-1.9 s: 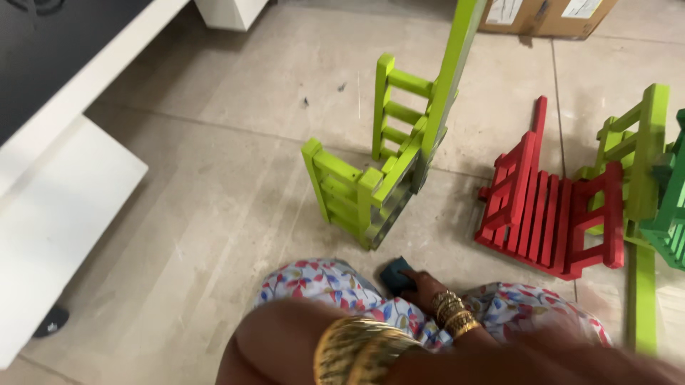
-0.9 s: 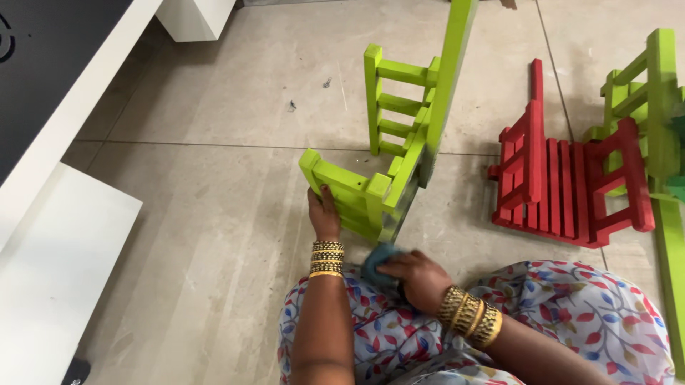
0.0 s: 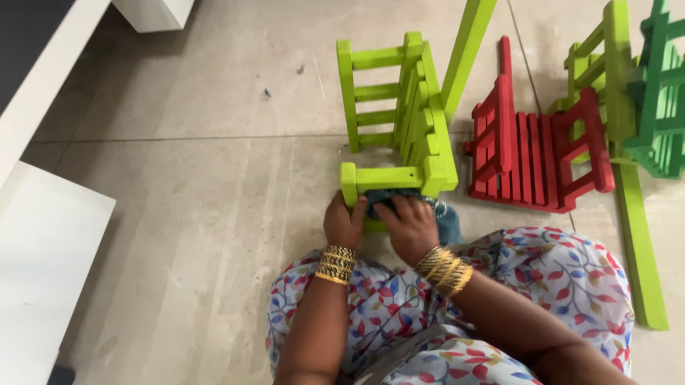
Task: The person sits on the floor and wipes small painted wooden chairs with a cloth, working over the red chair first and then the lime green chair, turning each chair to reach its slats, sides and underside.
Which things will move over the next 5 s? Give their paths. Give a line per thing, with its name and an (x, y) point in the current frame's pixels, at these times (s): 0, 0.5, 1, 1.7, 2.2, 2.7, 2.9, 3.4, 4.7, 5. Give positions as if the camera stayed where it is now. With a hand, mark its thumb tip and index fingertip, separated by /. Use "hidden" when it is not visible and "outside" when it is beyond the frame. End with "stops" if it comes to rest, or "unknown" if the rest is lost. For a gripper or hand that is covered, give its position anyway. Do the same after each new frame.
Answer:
lime green wooden chair with long pole: (415, 128) (416, 129) (417, 132) (416, 137) (419, 134) (411, 144) (413, 152) (415, 154) (418, 142) (415, 141)
teal cloth: (417, 211) (424, 243) (421, 231) (396, 237) (445, 249) (435, 147) (417, 120) (407, 91) (478, 41) (457, 138)
left hand: (362, 194)/(352, 191) (367, 195)/(356, 191) (367, 197)/(355, 189) (367, 202)/(356, 196) (371, 198)/(362, 190) (369, 198)/(361, 187) (370, 200)/(362, 190) (371, 207)/(364, 195) (370, 202)/(363, 191) (368, 195)/(362, 187)
right hand: (394, 222)/(376, 205) (391, 264)/(387, 248) (371, 222)/(365, 210) (368, 234)/(362, 222) (461, 247)/(449, 232) (450, 156)/(444, 126) (432, 127)/(428, 102) (402, 91)/(409, 62) (451, 48)/(517, 4) (449, 141)/(454, 124)

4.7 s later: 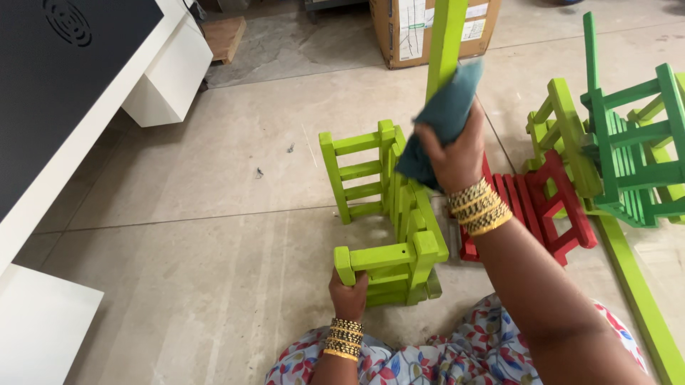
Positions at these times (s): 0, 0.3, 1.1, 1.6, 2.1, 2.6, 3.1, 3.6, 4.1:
lime green wooden chair with long pole: (402, 209) (400, 207) (387, 189) (385, 194) (385, 194) (372, 216) (372, 221) (362, 210) (368, 207)
teal cloth: (441, 123) (439, 202) (445, 235) (469, 205) (461, 226) (453, 200) (527, 242) (441, 221) (407, 286)
left hand: (364, 270)/(356, 259) (361, 262)/(355, 255) (394, 258)/(377, 248) (416, 279)/(396, 242) (314, 187)/(293, 184) (314, 250)/(288, 252) (324, 258)/(292, 242) (324, 249)/(296, 239) (330, 245)/(298, 236)
right hand: (419, 129)/(468, 93) (433, 205)/(435, 189) (444, 223)/(468, 206) (463, 198)/(470, 179) (453, 223)/(466, 202) (433, 201)/(447, 173) (516, 249)/(539, 223) (438, 239)/(442, 211) (404, 281)/(404, 261)

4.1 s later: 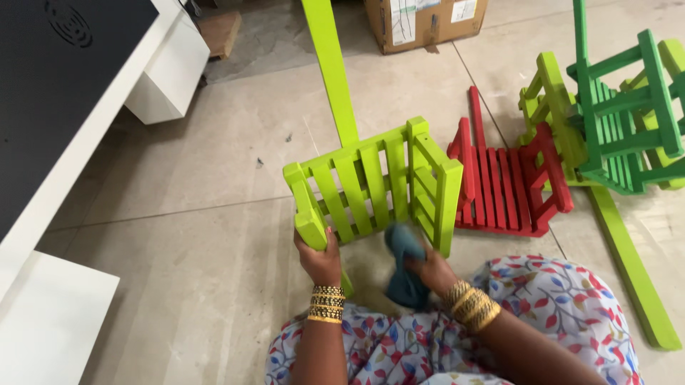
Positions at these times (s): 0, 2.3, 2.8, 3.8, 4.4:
lime green wooden chair with long pole: (364, 190) (369, 198) (376, 197) stops
teal cloth: (406, 265) (326, 53) (344, 129) (372, 148) (328, 198)
left hand: (329, 229)/(298, 222) (348, 252)/(313, 238) (345, 251)/(310, 238) (347, 250)/(314, 237) (343, 255)/(310, 242)
right hand: (403, 260)/(403, 242) (329, 35)/(332, 17) (347, 156)/(340, 116) (369, 181)/(357, 159) (338, 216)/(321, 192)

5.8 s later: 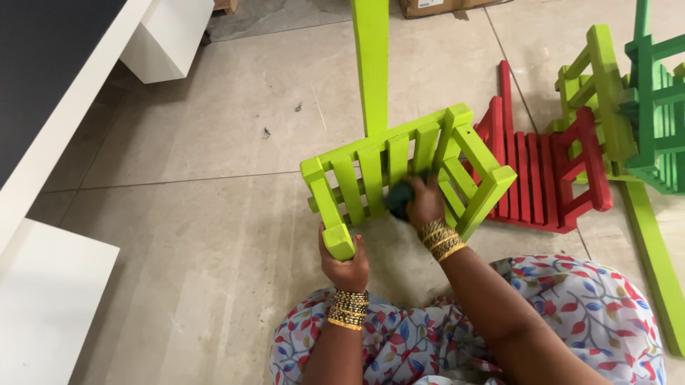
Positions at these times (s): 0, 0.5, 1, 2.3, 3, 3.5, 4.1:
teal cloth: (404, 198) (407, 218) (408, 147) (362, 254) (381, 265) (515, 177) (482, 191)
left hand: (357, 236)/(321, 223) (357, 235)/(322, 222) (359, 237)/(324, 223) (305, 230)/(330, 209) (310, 233)/(330, 219) (342, 239)/(339, 227) (347, 235)/(341, 225)
right hand: (414, 197)/(406, 173) (409, 200)/(411, 194) (418, 162)/(418, 139) (374, 256)/(368, 238) (388, 281)/(377, 264) (497, 207)/(521, 183) (466, 196)/(495, 176)

